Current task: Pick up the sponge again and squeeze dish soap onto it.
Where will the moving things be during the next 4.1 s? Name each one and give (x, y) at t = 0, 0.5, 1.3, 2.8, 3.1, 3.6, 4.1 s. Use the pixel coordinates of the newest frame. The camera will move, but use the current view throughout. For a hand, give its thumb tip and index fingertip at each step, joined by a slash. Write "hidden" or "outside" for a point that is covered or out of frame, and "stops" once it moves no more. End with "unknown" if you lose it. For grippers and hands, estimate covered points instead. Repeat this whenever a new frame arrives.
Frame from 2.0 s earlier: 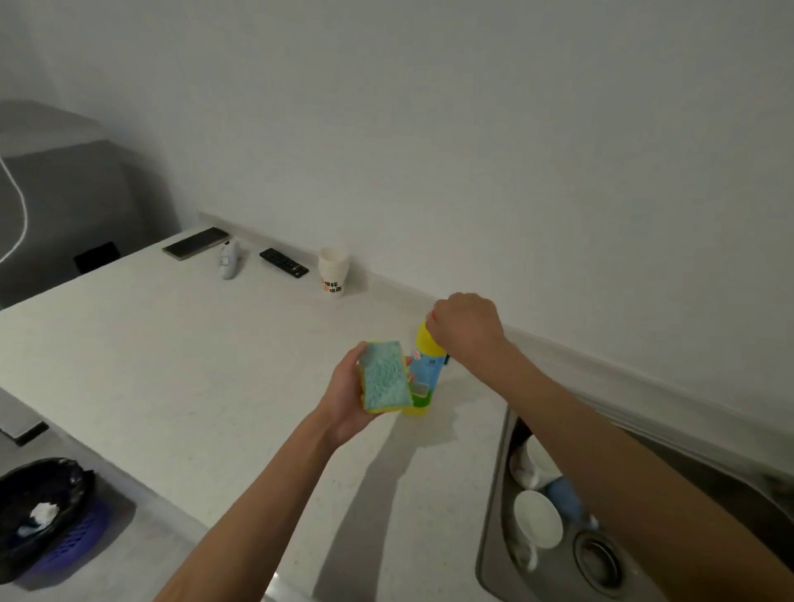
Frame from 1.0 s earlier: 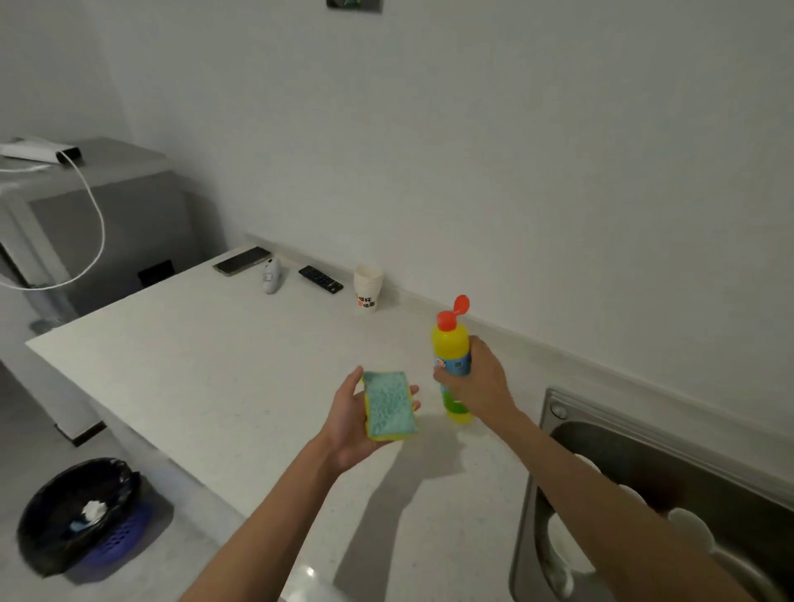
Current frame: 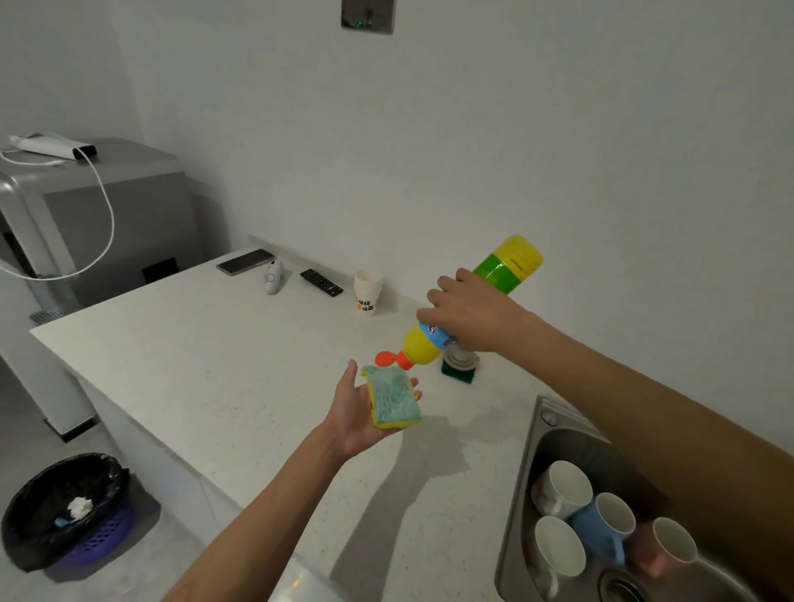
green and yellow sponge: (392, 396) (403, 400) (404, 401) (402, 393) (408, 386) (408, 386) (430, 418)
yellow dish soap bottle with red cap: (469, 302) (477, 332) (479, 335) (452, 381) (450, 378) (461, 383) (465, 380)
left hand: (356, 365)/(404, 379) (365, 367)/(414, 381) (365, 366)/(414, 381) (373, 359)/(415, 379) (379, 350)/(421, 372) (381, 349)/(420, 373) (420, 389)/(449, 400)
right hand: (456, 329)/(427, 315) (455, 364)/(435, 338) (456, 367)/(436, 342) (435, 369)/(472, 307) (435, 367)/(475, 306) (450, 365)/(472, 325) (464, 376)/(512, 334)

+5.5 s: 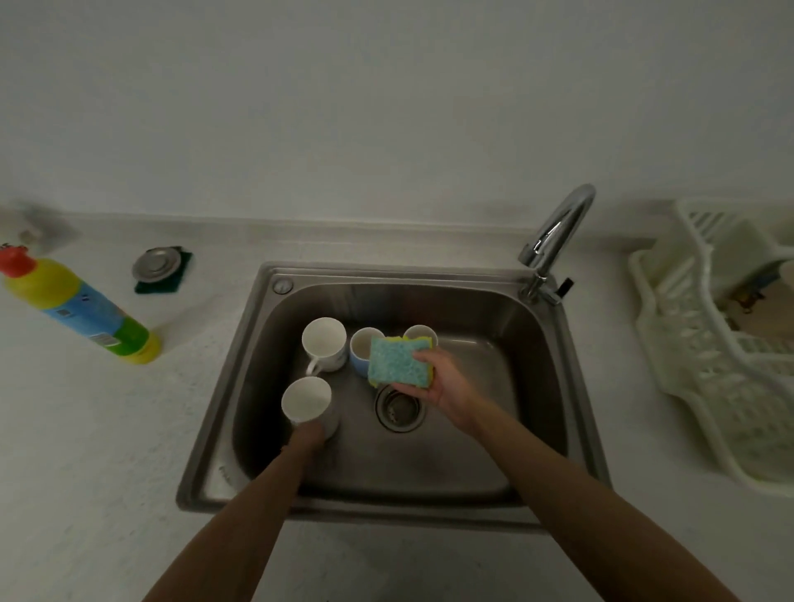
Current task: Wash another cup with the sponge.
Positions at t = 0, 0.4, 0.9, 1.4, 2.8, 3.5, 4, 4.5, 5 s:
green and yellow sponge: (399, 361) (352, 379) (315, 394) (352, 403) (387, 428) (374, 409) (374, 421) (360, 371) (353, 377)
white mug with pink flower and black lettering: (310, 407) (322, 415) (268, 430) (293, 441) (339, 459) (343, 485) (325, 454) (331, 437) (332, 441)
left hand: (327, 415)/(325, 420) (299, 392)/(304, 411) (276, 372)/(260, 398) (315, 361)/(293, 388) (343, 374)/(327, 400) (349, 392)/(328, 407) (337, 365)/(316, 396) (330, 364)/(307, 402) (332, 360)/(310, 390)
right hand: (410, 355)/(410, 348) (367, 371)/(378, 393) (310, 382)/(315, 393) (346, 389)/(357, 398) (406, 419)/(414, 426) (407, 418)/(366, 410) (375, 413)/(382, 428) (372, 361)/(370, 358) (353, 383)/(350, 379)

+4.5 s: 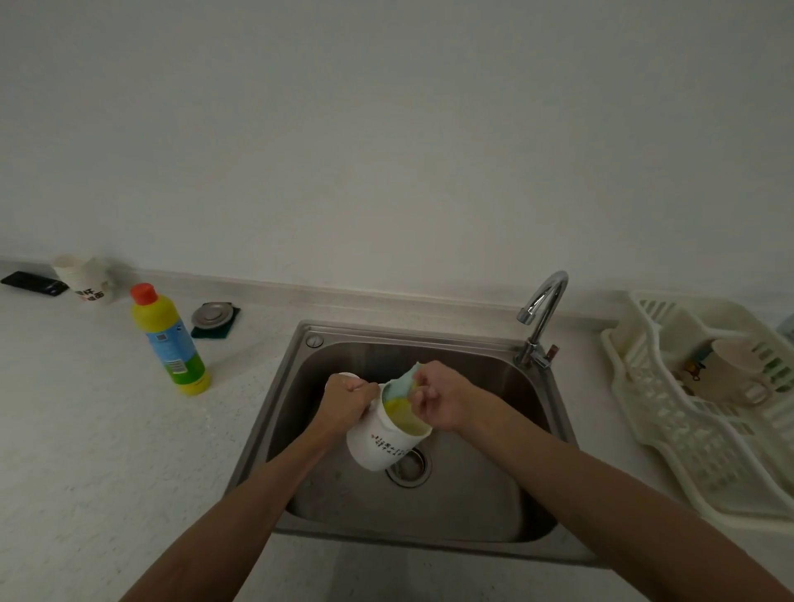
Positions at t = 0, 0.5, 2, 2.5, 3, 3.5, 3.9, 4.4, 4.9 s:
green and yellow sponge: (399, 392) (396, 394) (406, 410) (407, 386) (424, 425) (421, 379) (387, 403) (384, 417) (409, 406)
white mug with pink flower and black lettering: (385, 431) (387, 433) (384, 431) (394, 423) (386, 422) (389, 421) (380, 393) (383, 393) (385, 383)
left hand: (370, 391)/(359, 413) (372, 389)/(361, 403) (368, 388)/(360, 399) (380, 383)/(373, 398) (378, 380)/(366, 393) (367, 371)/(355, 389) (360, 358)/(358, 379) (361, 363)/(358, 382) (358, 355)/(359, 369)
right hand: (408, 386)/(408, 381) (395, 400)/(394, 395) (432, 420)/(412, 413) (410, 390)/(411, 382) (437, 417)/(424, 416) (431, 367)/(429, 386) (392, 423)/(387, 386) (389, 435)/(380, 403) (401, 420)/(403, 396)

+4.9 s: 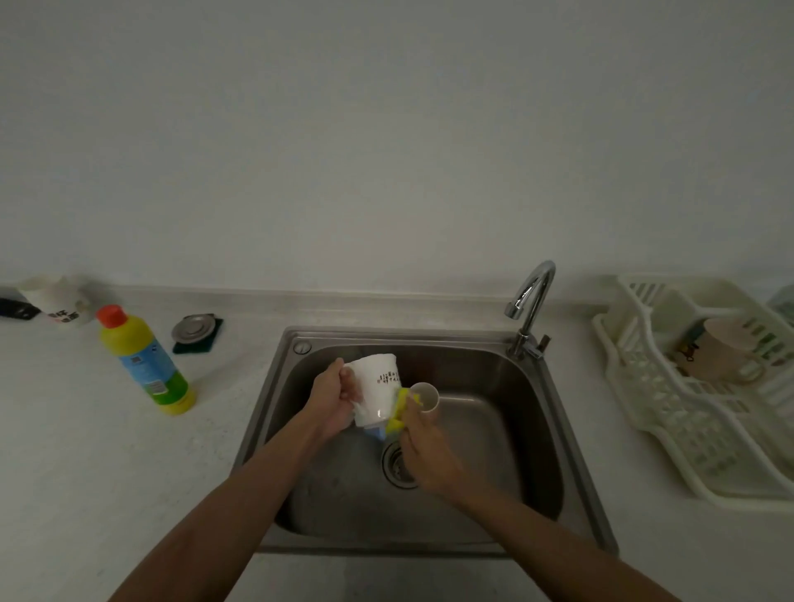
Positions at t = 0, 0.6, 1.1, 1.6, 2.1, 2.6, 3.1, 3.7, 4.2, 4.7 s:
green and yellow sponge: (401, 411) (387, 395) (379, 371) (390, 377) (397, 386) (417, 376) (426, 372) (414, 360) (405, 399) (413, 361)
white mug with pink flower and black lettering: (375, 389) (371, 376) (367, 397) (378, 386) (378, 369) (396, 387) (404, 390) (403, 400) (394, 374) (393, 384)
left hand: (345, 362)/(346, 377) (343, 352)/(345, 373) (349, 363)/(354, 389) (353, 362)/(364, 381) (350, 351)/(348, 368) (365, 358)/(357, 374) (370, 359)/(361, 376) (380, 363)/(380, 386) (364, 351)/(366, 372) (367, 354)/(364, 373)
right hand: (393, 427)/(395, 400) (388, 397)/(390, 392) (366, 381)/(374, 377) (374, 388)/(383, 381) (376, 396)/(398, 383) (403, 382)/(421, 375) (418, 373)/(432, 367) (398, 361)/(434, 342) (382, 410)/(424, 375) (398, 360)/(418, 352)

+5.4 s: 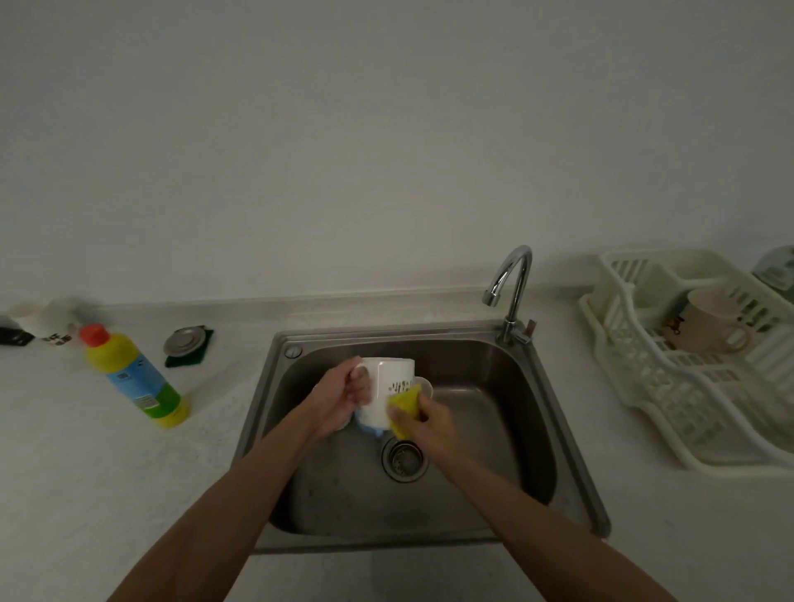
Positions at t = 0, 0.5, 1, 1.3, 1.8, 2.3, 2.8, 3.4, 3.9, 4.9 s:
green and yellow sponge: (404, 410) (412, 370) (405, 390) (407, 385) (412, 377) (412, 387) (414, 385) (389, 405) (387, 382) (381, 401)
white mug with pink flower and black lettering: (385, 391) (389, 370) (385, 387) (387, 397) (383, 391) (392, 410) (389, 388) (380, 387) (391, 407) (380, 388)
left hand: (359, 361)/(352, 379) (363, 348)/(356, 366) (362, 361)/(353, 377) (375, 365)/(380, 379) (361, 362)/(349, 378) (366, 381)/(373, 398) (366, 406)/(378, 415) (369, 404)/(368, 405) (372, 413)/(381, 421) (368, 395)/(366, 399)
right hand: (388, 408)/(398, 406) (404, 361)/(407, 365) (384, 388)/(402, 381) (387, 387)/(431, 364) (407, 363)/(399, 382) (414, 391)/(420, 391) (411, 391)/(402, 385) (395, 417)/(380, 375) (388, 385)/(383, 356) (385, 416)/(378, 385)

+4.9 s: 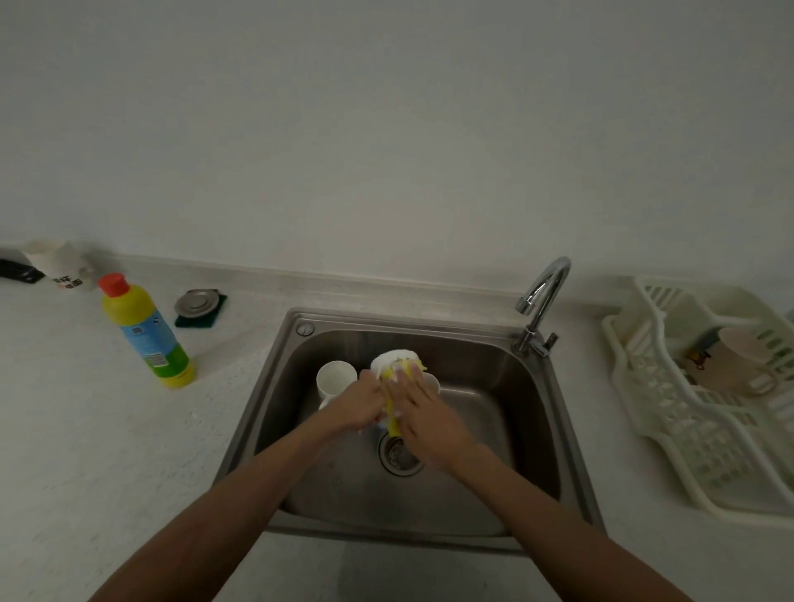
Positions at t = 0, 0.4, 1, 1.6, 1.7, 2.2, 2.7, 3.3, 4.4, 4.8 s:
green and yellow sponge: (395, 395) (403, 359) (431, 362) (427, 376) (432, 360) (399, 390) (447, 385) (433, 360) (430, 380) (407, 363)
white mug with pink flower and black lettering: (395, 381) (398, 383) (410, 381) (397, 380) (413, 394) (410, 384) (408, 359) (413, 382) (410, 410) (388, 399)
left hand: (382, 386)/(378, 390) (384, 384)/(381, 387) (383, 393)/(385, 390) (370, 395)/(374, 390) (384, 407)/(388, 398) (382, 399)/(390, 402) (382, 377)/(380, 376) (390, 383)/(387, 385) (391, 398)/(399, 413) (367, 384)/(373, 399)
right hand: (397, 410)/(393, 378) (412, 373)/(412, 346) (432, 362)/(425, 355) (420, 379)/(413, 382) (429, 360)/(416, 372) (407, 405)/(405, 363) (453, 374)/(432, 369) (428, 362)/(430, 352) (419, 396)/(423, 359) (411, 376)/(410, 367)

